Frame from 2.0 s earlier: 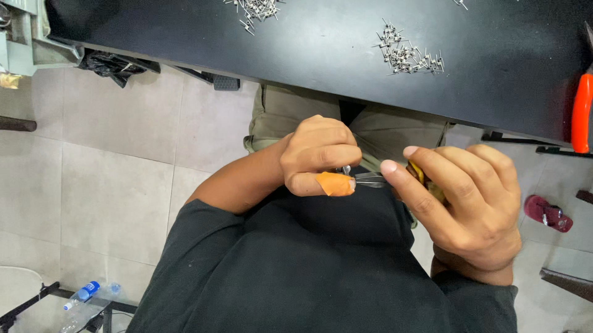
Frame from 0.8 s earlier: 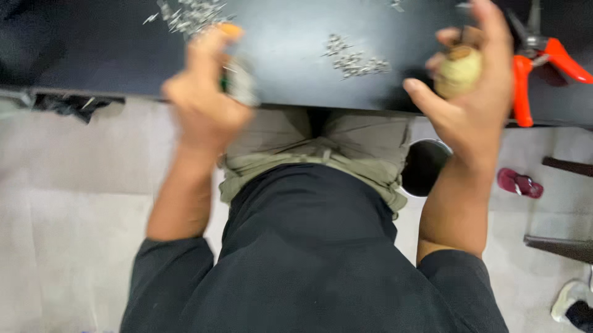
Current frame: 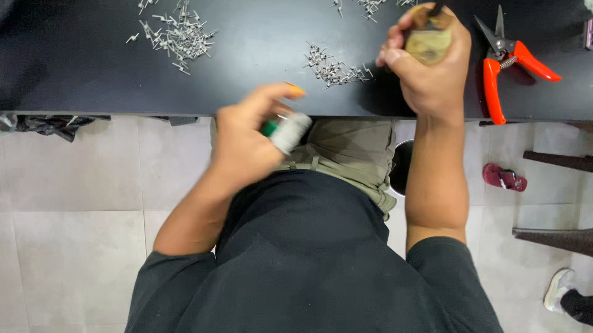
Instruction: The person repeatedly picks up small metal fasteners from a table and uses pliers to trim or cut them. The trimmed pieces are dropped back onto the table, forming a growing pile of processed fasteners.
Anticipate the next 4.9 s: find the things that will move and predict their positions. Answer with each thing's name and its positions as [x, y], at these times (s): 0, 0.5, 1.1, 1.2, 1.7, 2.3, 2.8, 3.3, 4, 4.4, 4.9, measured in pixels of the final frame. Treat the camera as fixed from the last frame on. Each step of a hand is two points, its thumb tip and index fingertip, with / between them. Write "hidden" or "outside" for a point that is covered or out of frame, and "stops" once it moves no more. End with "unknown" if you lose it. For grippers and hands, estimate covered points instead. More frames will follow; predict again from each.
knife with yellow taped handle: [429, 37] [428, 97] [353, 146] [345, 155] [342, 155] [341, 155] [341, 154] [340, 158] [424, 110] [379, 61] [420, 101]
green-handled pin holder tool: [271, 128] [328, 140] [292, 133] [290, 132] [292, 133] [285, 130] [287, 128] [289, 126] [276, 115] [187, 66] [303, 140]
small metal pin: hidden [360, 120] [326, 114] [321, 112] [323, 115] [319, 115] [321, 111] [320, 115] [308, 104] [212, 45] hidden
left hand: [302, 117]/[299, 94] [336, 138]/[353, 122] [322, 127]/[331, 114] [319, 127]/[325, 112] [320, 130]/[326, 116] [305, 124]/[321, 112] [307, 119]/[320, 110] [310, 123]/[321, 109] [283, 115]/[304, 101] [196, 63]/[206, 27] [324, 134]/[332, 118]
right hand: [385, 47]/[405, 28] [384, 118]/[405, 85] [335, 156]/[355, 109] [329, 161]/[340, 123] [324, 161]/[333, 127] [326, 158]/[331, 125] [327, 157]/[333, 125] [324, 165]/[330, 131] [384, 114]/[415, 80] [375, 70]/[377, 55] [375, 115]/[396, 89]

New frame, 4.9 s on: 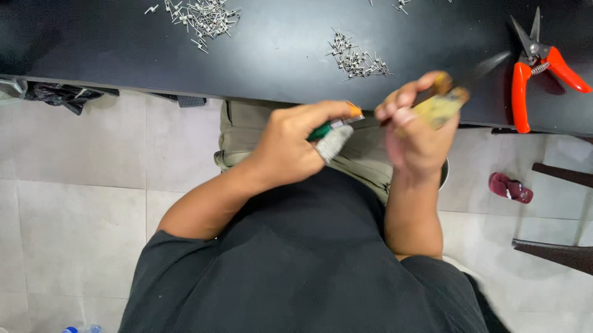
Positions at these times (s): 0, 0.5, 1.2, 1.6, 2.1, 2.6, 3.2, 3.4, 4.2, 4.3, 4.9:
knife with yellow taped handle: [448, 100] [404, 127] [360, 148] [361, 148] [362, 146] [362, 146] [360, 150] [358, 150] [365, 150] stops
green-handled pin holder tool: [322, 131] [327, 140] [312, 120] [309, 118] [306, 115] [309, 114] [312, 113] [310, 116] [317, 125] [312, 130] [313, 154]
small metal pin: hidden [369, 129] [345, 102] [348, 97] [346, 100] [347, 97] [345, 105] [345, 108] [343, 108] [335, 112] [329, 148]
left hand: [345, 127]/[355, 111] [353, 139]/[366, 125] [342, 115]/[346, 102] [315, 105]/[343, 97] [335, 108]/[348, 98] [331, 105]/[347, 94] [332, 113]/[346, 99] [333, 114]/[345, 102] [327, 116]/[337, 105] [330, 117]/[329, 99] [325, 117]/[327, 113]
right hand: [398, 111]/[423, 85] [357, 133]/[387, 108] [341, 152]/[353, 117] [345, 151]/[355, 119] [346, 145]/[355, 114] [346, 148]/[356, 115] [342, 155]/[351, 120] [343, 154]/[350, 120] [349, 156]/[354, 120] [349, 156]/[353, 123] [363, 148]/[359, 121]

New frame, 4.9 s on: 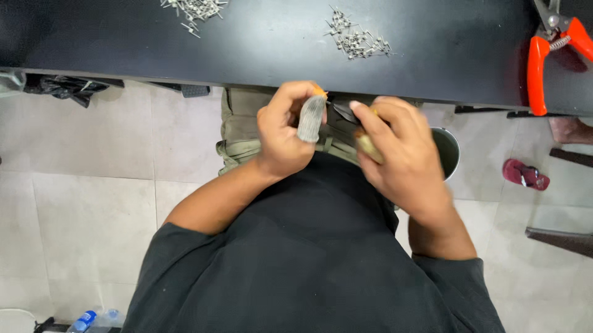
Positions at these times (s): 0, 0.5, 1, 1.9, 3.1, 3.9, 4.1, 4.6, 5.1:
knife with yellow taped handle: [364, 137] [378, 163] [374, 164] [457, 41] [443, 87] [368, 134] [360, 133] stops
green-handled pin holder tool: [309, 144] [309, 173] [308, 173] [191, 30] hidden [305, 102] [305, 104] hidden hidden
small metal pin: [325, 137] [317, 179] [316, 179] hidden hidden hidden hidden hidden hidden
small metal pin: hidden hidden hidden hidden [377, 90] [337, 81] [338, 83] [342, 80] [344, 85]
left hand: [322, 104]/[324, 100] [311, 179]/[300, 181] [305, 174]/[299, 183] outside [332, 100]/[365, 89] [331, 93]/[340, 79] [329, 94]/[340, 82] [320, 91]/[337, 82] [312, 95]/[339, 84]
right hand: [364, 136]/[358, 108] [361, 157]/[351, 158] [356, 156]/[346, 159] [415, 61]/[454, 4] [388, 92]/[420, 70] [343, 137]/[359, 96] [339, 139]/[352, 101] [342, 138]/[353, 104] [344, 137]/[353, 104]

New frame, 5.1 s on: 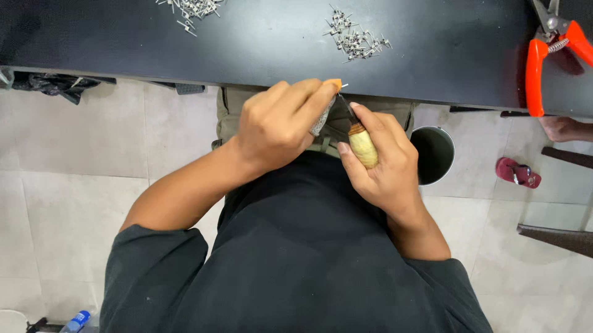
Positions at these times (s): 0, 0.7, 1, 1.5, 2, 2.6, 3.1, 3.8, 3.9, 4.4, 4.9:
knife with yellow taped handle: [360, 139] [358, 138] [359, 138] [366, 137] [363, 138] [355, 142] [375, 145] [377, 162] [376, 160] [366, 166] [386, 136]
green-handled pin holder tool: hidden [303, 109] [304, 108] [310, 120] [312, 124] [314, 129] [314, 142] [314, 168] [313, 167] [311, 165] [249, 91]
small metal pin: [343, 86] [339, 94] [338, 89] [341, 90] [337, 92] hidden hidden [325, 178] [325, 176] [322, 172] [309, 160]
left hand: [310, 97]/[338, 85] [327, 104]/[339, 90] [328, 101]/[336, 86] [319, 101]/[338, 97] [312, 104]/[328, 106] [322, 107]/[327, 97] [314, 132]/[315, 125] [317, 173]/[316, 177] [317, 170]/[315, 176] [313, 168]/[311, 174] [299, 156]/[295, 160]
right hand: [342, 138]/[352, 106] [340, 143]/[348, 107] [342, 144]/[350, 107] [348, 144]/[355, 107] [346, 144]/[352, 108] [342, 144]/[345, 111] [372, 139]/[366, 122] [362, 162]/[353, 160] [363, 163]/[355, 156] [366, 158]/[359, 152] [392, 120]/[385, 111]

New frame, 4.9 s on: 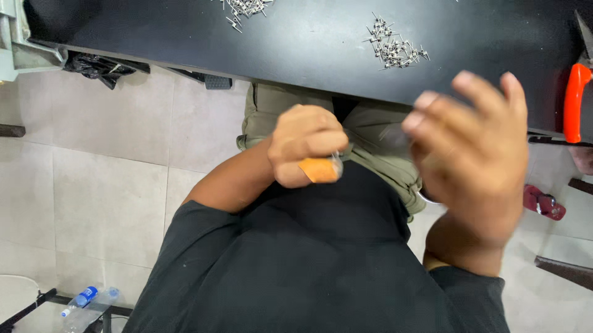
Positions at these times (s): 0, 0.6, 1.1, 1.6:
knife with yellow taped handle: [414, 143] [439, 42] [517, 68] [458, 130]
green-handled pin holder tool: [286, 88] [229, 4] hidden hidden
left hand: [327, 154]/[323, 158] outside [372, 111]/[387, 104] [376, 129]/[399, 126]
right hand: [422, 128]/[416, 119] [435, 55]/[437, 38] [454, 84]/[489, 50] [402, 126]/[435, 110]

